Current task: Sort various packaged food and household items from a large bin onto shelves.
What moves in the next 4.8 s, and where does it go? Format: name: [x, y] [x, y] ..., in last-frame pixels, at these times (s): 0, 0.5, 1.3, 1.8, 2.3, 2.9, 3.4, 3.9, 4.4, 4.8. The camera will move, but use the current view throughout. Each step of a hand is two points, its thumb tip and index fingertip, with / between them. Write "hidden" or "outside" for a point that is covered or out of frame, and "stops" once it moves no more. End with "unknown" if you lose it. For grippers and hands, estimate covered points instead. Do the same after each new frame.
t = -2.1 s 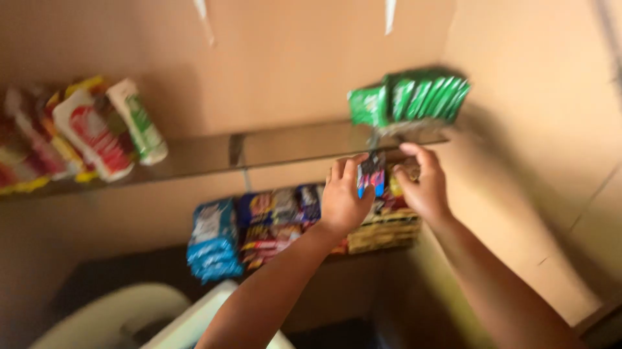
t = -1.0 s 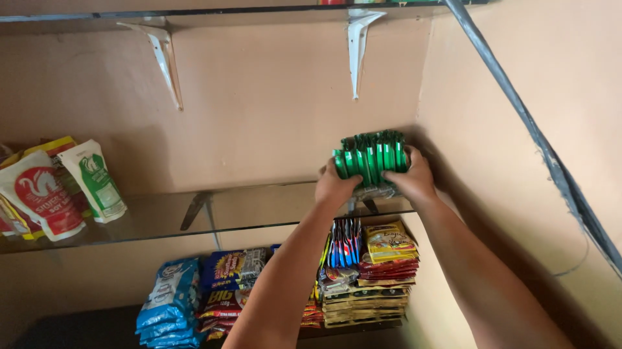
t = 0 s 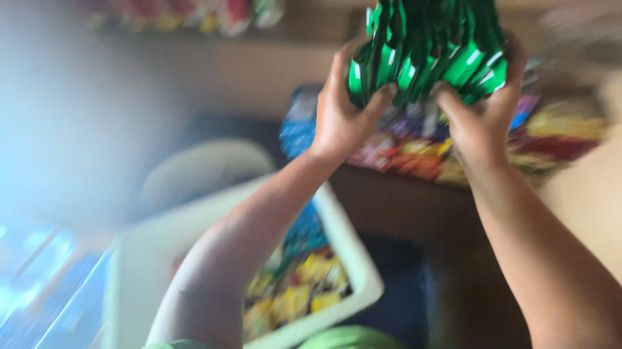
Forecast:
bunch of green sachets: [428, 53] [255, 207] [296, 232] stops
clear plastic packets with red print: outside outside outside outside outside outside outside [489, 80] [280, 243] [291, 283]
left hand: [390, 86]/[354, 40] [249, 239]/[217, 205] [289, 268]/[283, 239] [310, 220]/[315, 210] [462, 139]/[474, 125] [589, 19]/outside [576, 8]/outside [447, 93]/[462, 55] [256, 240]/[263, 236] [264, 294]/[264, 294]
right hand: [440, 86]/[494, 39] [277, 223]/[282, 181] [298, 262]/[302, 235] [314, 229]/[314, 215] [522, 107]/[528, 87] [615, 29]/outside [613, 40]/outside [481, 117]/[512, 93] [287, 238]/[293, 219] [289, 267]/[298, 239]

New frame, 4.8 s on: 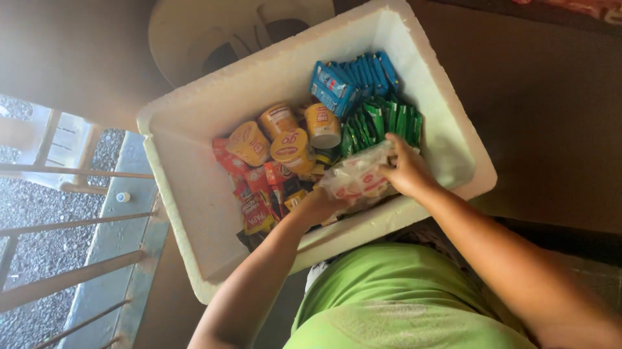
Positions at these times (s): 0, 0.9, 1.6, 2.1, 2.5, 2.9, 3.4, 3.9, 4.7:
clear plastic packets with red print: [362, 177] [423, 181] stops
bunch of small yellow sachets: outside outside outside outside outside outside outside [498, 22] hidden
bunch of blue, pink and black sachets: outside outside outside outside outside outside outside outside [362, 171]
left hand: [349, 199]/[344, 196] [384, 153]/[387, 134] outside outside outside outside outside [521, 49]/[508, 29] [362, 207]/[355, 182]
right hand: [376, 169]/[387, 135] [419, 131]/[417, 123] outside outside outside outside outside outside [368, 200]/[363, 189]

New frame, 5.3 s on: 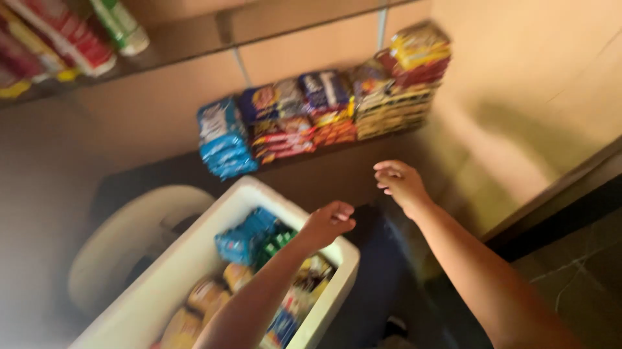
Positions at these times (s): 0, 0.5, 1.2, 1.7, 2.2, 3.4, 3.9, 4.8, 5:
stack of yellow and dark red packets: [420, 53] [420, 53] [432, 55] [434, 55] [434, 53] [449, 51] [439, 82] [263, 266] [240, 287]
left hand: [353, 223]/[351, 211] [425, 100]/[403, 85] [417, 71]/[402, 74] [418, 67]/[400, 62] [418, 81]/[396, 46] [427, 50]/[393, 47] [390, 78]/[390, 81] [239, 277]/[259, 274] [220, 301]/[238, 295]
right hand: [377, 175]/[376, 169] [448, 83]/[455, 71] [454, 57]/[456, 61] [448, 72]/[439, 82] [444, 62]/[434, 78] [448, 74]/[442, 74] [456, 104]/[435, 95] [288, 251]/[279, 255] [263, 272]/[254, 269]

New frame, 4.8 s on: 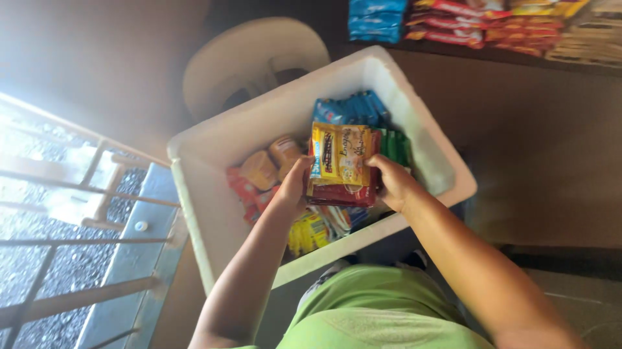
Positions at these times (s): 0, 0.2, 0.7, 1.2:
stack of yellow and dark red packets: [342, 163] [311, 170] [290, 161] [278, 177]
left hand: [311, 159]/[329, 165] [284, 170]/[301, 172] [320, 182]/[292, 157] [455, 148]/[456, 111]
right hand: [369, 159]/[356, 158] [334, 167]/[325, 157] [327, 191]/[322, 186] [497, 120]/[489, 112]

